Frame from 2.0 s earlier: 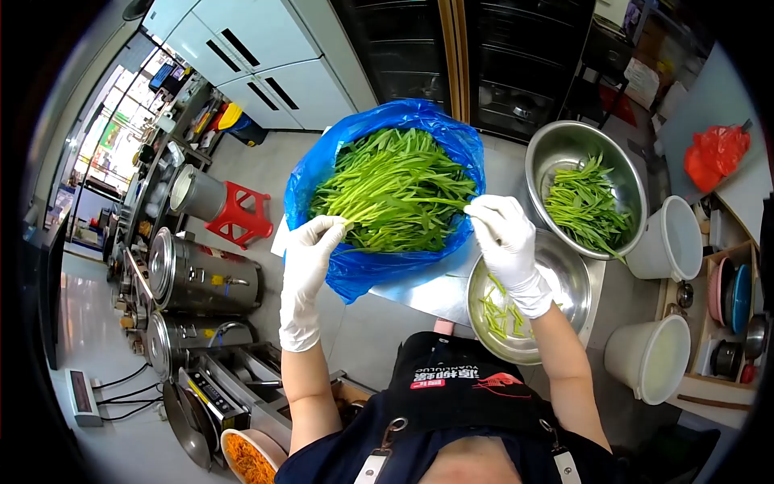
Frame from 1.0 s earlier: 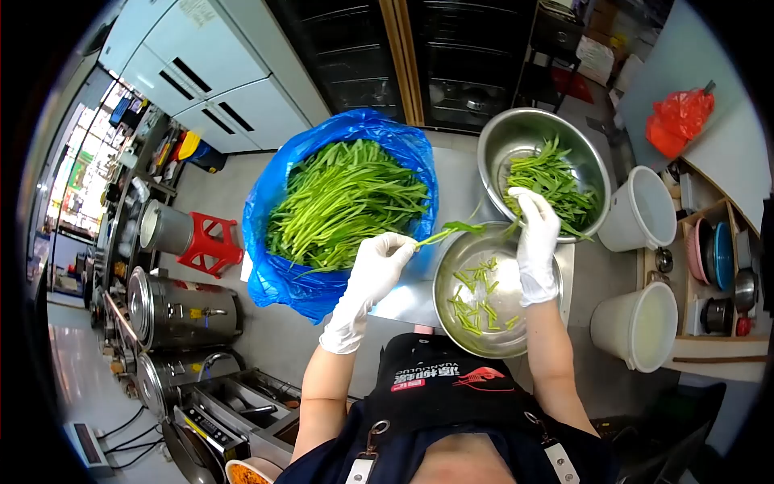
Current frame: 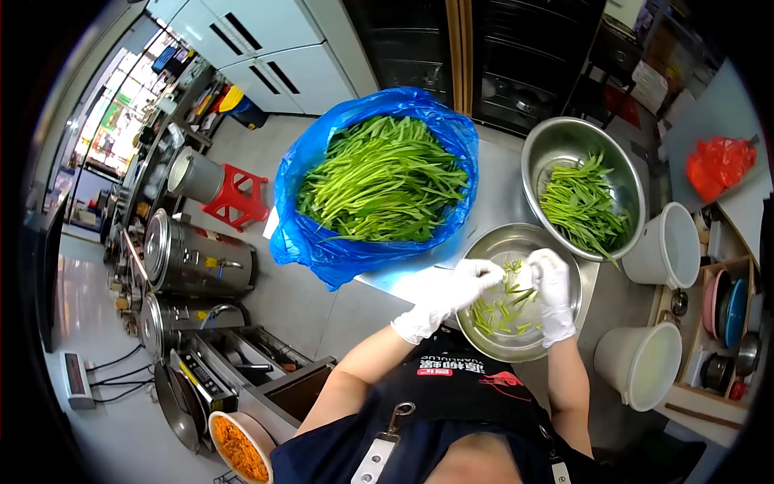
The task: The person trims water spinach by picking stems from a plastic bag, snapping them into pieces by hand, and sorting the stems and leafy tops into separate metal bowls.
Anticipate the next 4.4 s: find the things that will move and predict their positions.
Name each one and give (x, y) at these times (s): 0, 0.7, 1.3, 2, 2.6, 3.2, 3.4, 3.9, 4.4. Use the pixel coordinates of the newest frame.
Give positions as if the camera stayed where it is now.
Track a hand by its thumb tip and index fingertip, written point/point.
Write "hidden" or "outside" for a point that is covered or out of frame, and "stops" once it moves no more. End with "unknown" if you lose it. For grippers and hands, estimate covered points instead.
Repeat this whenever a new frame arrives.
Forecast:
bunch of water spinach tops: (527, 290) (509, 280) (505, 236) (493, 217) (504, 209) (500, 237) (509, 203) (499, 257) (517, 260)
water spinach stalk: hidden hidden (376, 187) (435, 210) (442, 202) (445, 215) (432, 219) (454, 250) hidden
left hand: (503, 279)/(504, 279) (334, 202)/(333, 202) (340, 216)/(337, 208) (384, 227)/(391, 216) (390, 217)/(394, 209) (408, 227)/(406, 220) (417, 230)/(417, 222) (448, 256)/(455, 251) (334, 203)/(334, 202)
right hand: (535, 258)/(530, 264) (513, 247)/(504, 252) (493, 229)/(489, 226) (484, 211)/(482, 203) (491, 204)/(489, 195) (490, 185)/(484, 183) (452, 220)/(446, 211) (500, 207)/(495, 208) (548, 213)/(539, 213)

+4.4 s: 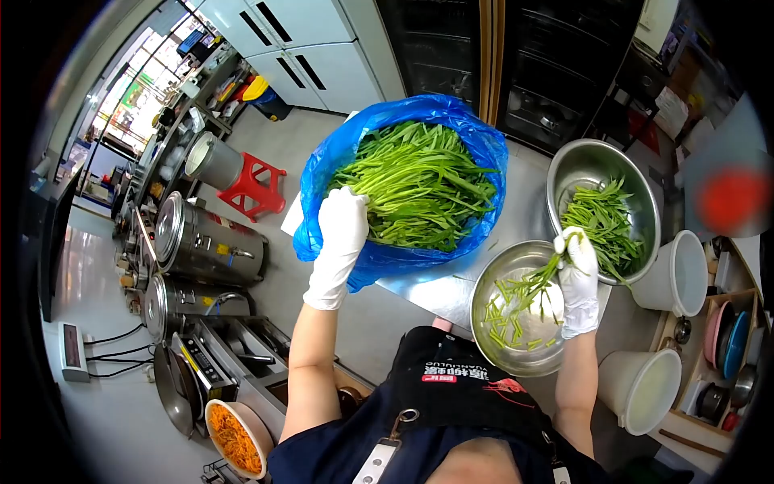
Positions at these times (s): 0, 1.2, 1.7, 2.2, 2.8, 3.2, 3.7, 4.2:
bunch of water spinach tops: (539, 278) (487, 257) (536, 236) (523, 253) (474, 289) (524, 239) (531, 238) (528, 269)
water spinach stalk: hidden (416, 163) (488, 192) (487, 175) (403, 178) (434, 169) (514, 208) (490, 272)
left hand: (364, 205)/(364, 203) (392, 228)/(396, 214) (421, 262)/(429, 246) (433, 241)/(433, 232) (440, 240)/(445, 231) (435, 246)/(443, 247) (444, 265)/(459, 252) (479, 281)/(497, 269)
right hand: (574, 235)/(565, 234) (465, 246)/(464, 246) (468, 231)/(450, 206) (453, 258)/(442, 232) (460, 239)/(457, 240) (514, 211)/(510, 207) (468, 265)/(465, 255) (549, 224)/(544, 220)

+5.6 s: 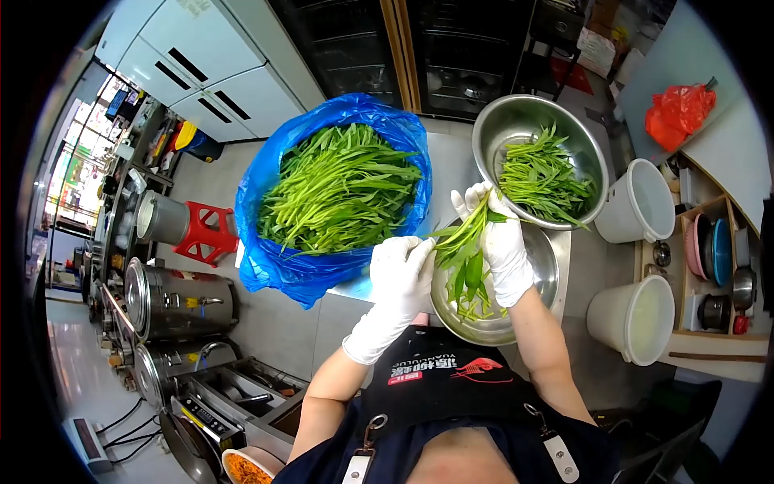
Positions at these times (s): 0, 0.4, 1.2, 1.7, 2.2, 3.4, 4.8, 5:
bunch of water spinach tops: (467, 248) (463, 250) (467, 252) (441, 290) (443, 289) (458, 235) (519, 242) (528, 247)
water spinach stalk: hidden hidden hidden hidden (292, 195) (404, 175) hidden hidden
left hand: (431, 255)/(433, 241) (421, 252)/(425, 235) (400, 237)/(410, 233) (276, 219)/(274, 213) (265, 207)/(264, 203) (377, 244)/(379, 246) (424, 285)/(424, 273) (335, 229)/(331, 234)
right hand: (494, 189)/(488, 190) (482, 197)/(477, 197) (480, 199)/(473, 203) (435, 231)/(429, 238) (425, 236)/(426, 239) (389, 256)/(379, 237) (517, 195)/(511, 191) (539, 199)/(532, 203)

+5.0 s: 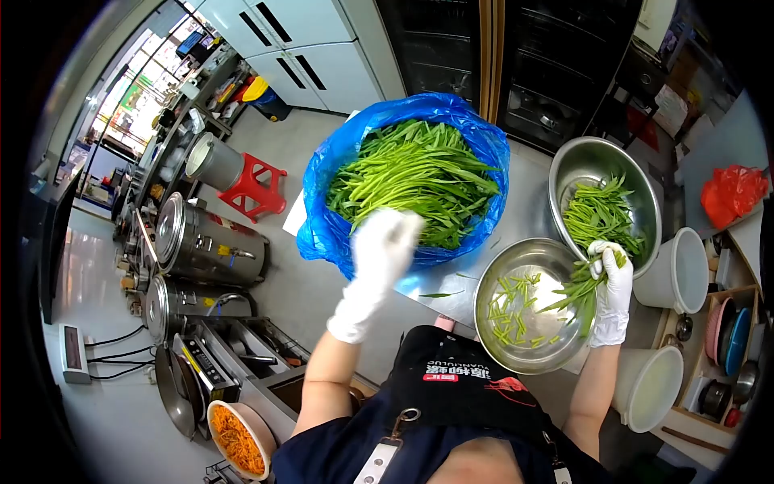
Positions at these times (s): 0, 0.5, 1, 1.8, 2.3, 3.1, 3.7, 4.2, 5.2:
bunch of water spinach tops: (583, 288) (547, 282) (512, 256) (504, 240) (510, 234) (540, 210) (526, 230) (523, 268) (551, 290)
water spinach stalk: hidden (394, 178) (411, 185) (455, 208) (430, 200) (430, 220) (443, 237) (487, 257) hidden
left hand: (415, 223)/(409, 225) (362, 183)/(353, 179) (383, 212)/(364, 186) (416, 242)/(417, 208) (386, 233)/(385, 223) (393, 238)/(394, 225) (437, 244)/(440, 241) (486, 266)/(487, 264) (365, 185)/(362, 182)
right hand: (604, 246)/(597, 248) (574, 240)/(563, 247) (489, 243)/(487, 236) (429, 247)/(431, 239) (504, 203)/(497, 201) (468, 219)/(465, 208) (453, 251)/(449, 242) (493, 263)/(494, 255) (586, 249)/(577, 250)

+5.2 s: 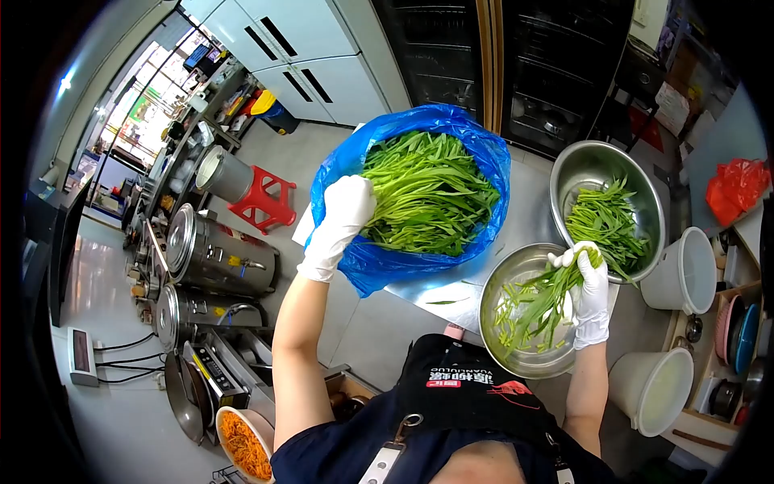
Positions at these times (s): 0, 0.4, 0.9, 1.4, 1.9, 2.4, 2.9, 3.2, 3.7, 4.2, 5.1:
bunch of water spinach tops: (550, 293) (542, 297) (506, 277) (513, 255) (472, 325) (524, 260) (576, 225) (573, 233) (536, 283) (535, 268) (572, 298)
water spinach stalk: (399, 184) (397, 125) (394, 155) (427, 181) (425, 152) (447, 165) (489, 234) (478, 250) (482, 253) (472, 272) hidden
left hand: (369, 195)/(366, 193) (377, 186)/(380, 195) (390, 204)/(401, 209) (418, 223)/(434, 224) (436, 218)/(441, 224) (446, 239)/(449, 245) (452, 272)/(455, 272) (441, 271)/(447, 265) (441, 268)/(442, 263) (468, 273)/(468, 282) (398, 232)/(387, 228)
right hand: (584, 250)/(576, 252) (538, 248)/(537, 248) (478, 253)/(483, 247) (446, 267)/(438, 241) (440, 275)/(441, 279) (502, 230)/(505, 224) (506, 237)/(499, 214) (512, 249)/(503, 233) (533, 227)/(528, 226) (479, 285)/(478, 277) (599, 248)/(592, 250)

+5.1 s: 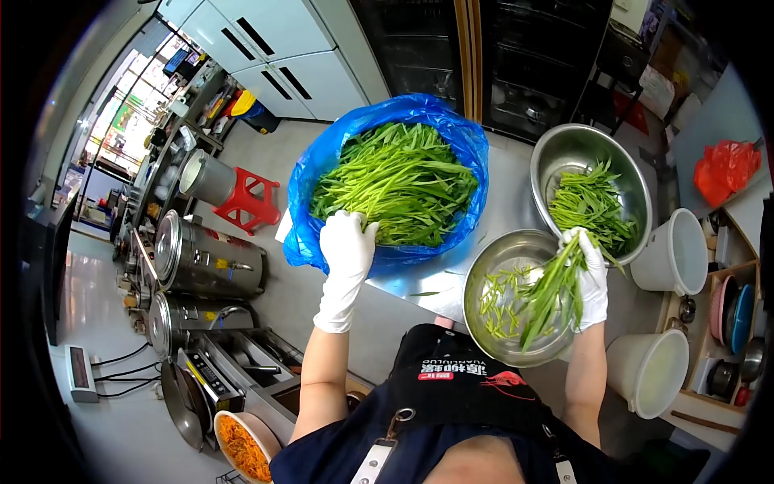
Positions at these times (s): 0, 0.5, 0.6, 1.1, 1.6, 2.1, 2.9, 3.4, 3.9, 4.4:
bunch of water spinach tops: (556, 284) (530, 274) (527, 271) (546, 216) (518, 232) (526, 251) (545, 282) (523, 283) (504, 290) (496, 230)
water spinach stalk: (385, 196) (386, 192) (394, 193) (439, 218) (445, 222) (465, 247) hidden hidden hidden hidden
water spinach stalk: hidden hidden hidden hidden hidden hidden hidden hidden (378, 208) (405, 240)
left hand: (374, 225)/(362, 222) (350, 208)/(346, 203) (357, 213)/(355, 204) (404, 239)/(402, 229) (418, 238)/(416, 233) (459, 255)/(461, 256) (346, 218)/(341, 216) (349, 223)/(345, 217) (345, 221)/(340, 212) (384, 253)/(381, 241)
right hand: (582, 232)/(575, 235) (547, 200)/(539, 209) (530, 204)/(531, 208) (479, 222)/(471, 200) (482, 216)/(479, 209) (472, 248)/(468, 241) (562, 227)/(555, 224) (522, 225)/(514, 226) (489, 235)/(484, 236) (428, 254)/(417, 232)

